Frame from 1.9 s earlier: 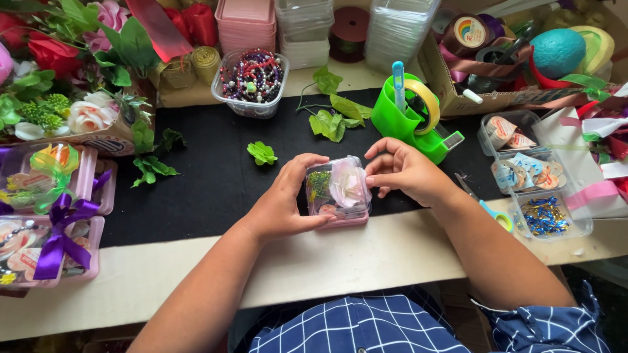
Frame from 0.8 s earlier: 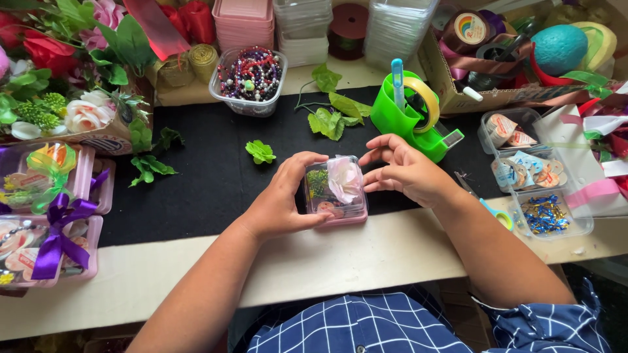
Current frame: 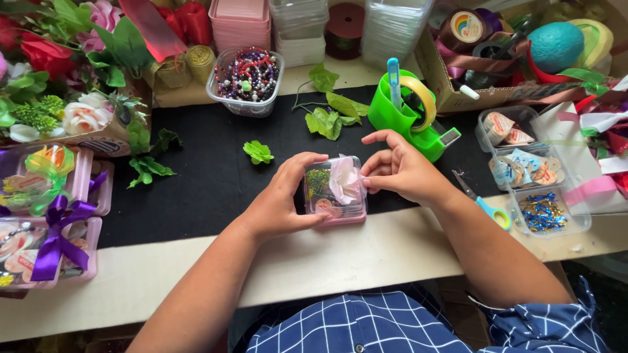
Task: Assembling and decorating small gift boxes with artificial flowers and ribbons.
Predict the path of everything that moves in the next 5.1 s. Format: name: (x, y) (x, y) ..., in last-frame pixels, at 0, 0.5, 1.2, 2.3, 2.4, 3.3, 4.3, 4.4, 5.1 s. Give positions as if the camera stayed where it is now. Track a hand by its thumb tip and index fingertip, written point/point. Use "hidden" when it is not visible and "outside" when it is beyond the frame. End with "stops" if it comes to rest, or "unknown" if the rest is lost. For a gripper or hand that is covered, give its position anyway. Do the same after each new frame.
small pink gift box with clear lid and pale rose: (335, 191) (334, 192) (335, 194) (330, 195) (331, 195) (344, 210) (344, 210) (344, 210) (344, 199)
piece of clear tape: hidden hidden hidden hidden hidden hidden (444, 148) (445, 159) (394, 197)
left hand: (328, 218)/(322, 158) (328, 219)/(324, 159) (328, 222)/(328, 162) (325, 232)/(317, 156) (326, 233)/(318, 156) (325, 223)/(309, 148) (311, 206)/(298, 149) (312, 208)/(298, 148) (335, 236)/(330, 153)
right hand: (367, 182)/(363, 144) (363, 186)/(363, 152) (363, 221)/(348, 162) (354, 224)/(345, 156) (355, 225)/(346, 157) (456, 122)/(464, 106) (454, 155)/(451, 161) (449, 160)/(447, 166) (400, 203)/(394, 156)

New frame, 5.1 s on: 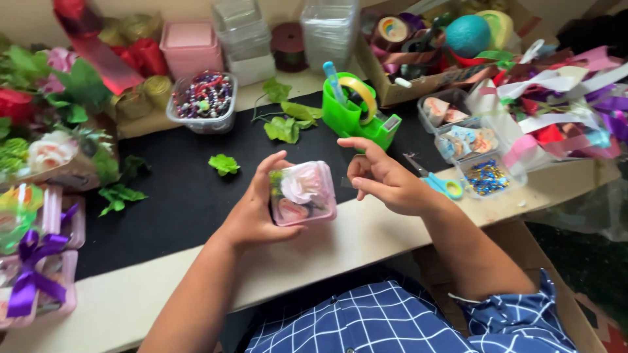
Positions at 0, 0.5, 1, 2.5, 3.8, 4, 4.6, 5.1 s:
small pink gift box with clear lid and pale rose: (303, 193) (304, 198) (312, 209) (308, 192) (302, 191) stops
piece of clear tape: (348, 182) (333, 190) hidden hidden hidden hidden hidden hidden
piece of clear tape: hidden hidden hidden hidden (395, 128) (398, 131) (300, 239) (294, 243)
left hand: (302, 230)/(282, 153) (306, 235)/(286, 165) (309, 250)/(296, 174) (313, 228)/(285, 166) (298, 206)/(272, 156) (294, 197)/(276, 156) (287, 254)/(286, 223) (283, 252)/(293, 255)
right hand: (354, 187)/(340, 145) (334, 194)/(329, 150) (345, 207)/(329, 184) (384, 119)/(386, 110) (399, 130)/(403, 135) (400, 131)/(404, 133) (320, 234)/(311, 213) (307, 243)/(292, 232)

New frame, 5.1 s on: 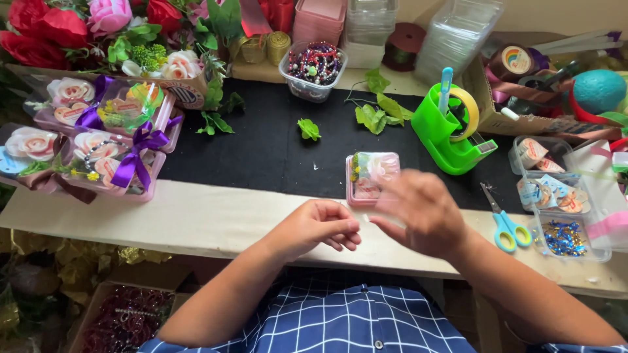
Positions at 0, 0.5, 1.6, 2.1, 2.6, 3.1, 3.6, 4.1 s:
small pink gift box with clear lid and pale rose: (374, 178) (388, 176) (381, 188) (381, 186) (383, 185) (381, 187) (377, 189) (381, 177)
piece of clear tape: (362, 219) (347, 194) (353, 184) hidden hidden hidden hidden hidden
left hand: (351, 221)/(356, 229) (334, 185)/(340, 188) (353, 182)/(351, 193) (354, 170)/(352, 194) (334, 186)/(351, 190) (350, 187)/(352, 193) (361, 191)/(361, 192) (368, 207)/(361, 139)
right hand: (377, 222)/(378, 203) (393, 212)/(400, 133) (392, 219)/(387, 146) (391, 219)/(389, 145) (392, 217)/(397, 142) (392, 219)/(397, 144) (386, 221)/(395, 146) (386, 210)/(403, 131)

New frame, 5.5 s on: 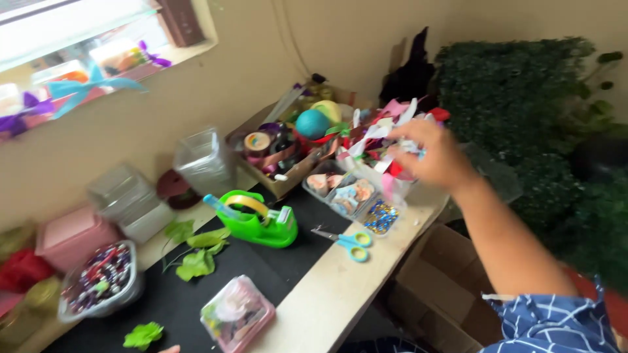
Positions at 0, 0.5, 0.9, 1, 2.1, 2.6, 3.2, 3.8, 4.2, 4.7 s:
white ribbon bow: hidden (373, 132) (354, 125) (341, 132) (298, 186) (370, 132) stops
white ribbon bow with long tails: hidden (398, 158) (398, 158) (398, 158) (398, 158) (398, 158) (402, 155) (416, 113) stops
right hand: (394, 153)/(391, 138) (375, 141)/(371, 138) (364, 128)/(362, 121) (356, 136)/(351, 128) (319, 157)/(317, 150) (392, 113)/(388, 96) (416, 160)/(406, 149) (418, 109)/(414, 112) (420, 105)/(416, 104) (419, 109)/(416, 108)

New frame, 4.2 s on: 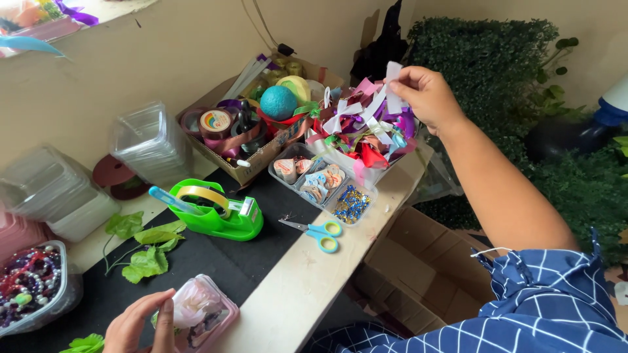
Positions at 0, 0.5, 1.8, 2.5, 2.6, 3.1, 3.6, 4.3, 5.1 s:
brown ribbon bow: hidden hidden hidden (359, 114) (344, 114) (174, 290) (167, 287) (142, 281) (146, 283)
left hand: (171, 301)/(168, 294) (174, 303)/(169, 293) (175, 298)/(170, 290) (172, 299)/(168, 291) (174, 298)/(171, 289) (169, 307)/(161, 287) (151, 298)/(152, 293) (158, 294)/(145, 289) (139, 299)/(132, 303)
right hand: (392, 84)/(388, 83) (392, 89)/(388, 87) (367, 146)/(369, 135) (373, 116)/(370, 119) (358, 122)/(356, 123) (179, 284)/(181, 290) (174, 257)/(167, 262) (167, 280)/(138, 284) (233, 193)/(230, 187)

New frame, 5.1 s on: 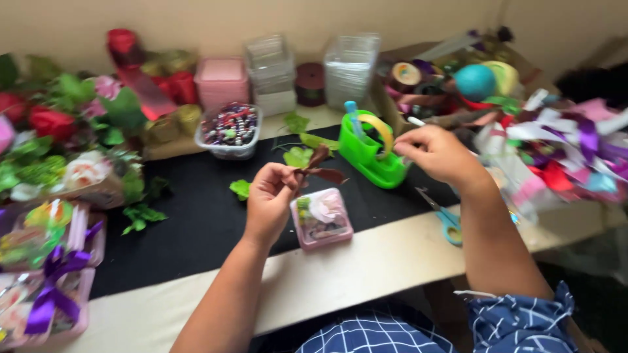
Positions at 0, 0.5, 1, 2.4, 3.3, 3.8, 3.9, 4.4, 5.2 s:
small pink gift box with clear lid and pale rose: (322, 218) (322, 218) (322, 218) (322, 218) (318, 210) (329, 209) (330, 208) (324, 206) (296, 186)
brown ribbon bow: (307, 172) (318, 175) (321, 176) (340, 183) (358, 232) (346, 230) (347, 229) (344, 226) (335, 164)
piece of clear tape: hidden (399, 154) (411, 154) (341, 194) hidden hidden hidden hidden hidden
left hand: (297, 180)/(292, 179) (312, 184)/(313, 173) (314, 184)/(315, 176) (329, 194)/(328, 187) (325, 248)/(325, 198) (338, 247)/(344, 193) (335, 246)/(344, 191) (329, 246)/(331, 179) (278, 228)/(282, 154)
right hand: (402, 145)/(400, 139) (404, 158)/(403, 160) (429, 161)/(431, 168) (345, 202)/(359, 181) (363, 235)/(367, 195) (352, 231)/(356, 208) (353, 230)/(357, 207) (352, 228)/(356, 205) (353, 165)/(336, 135)

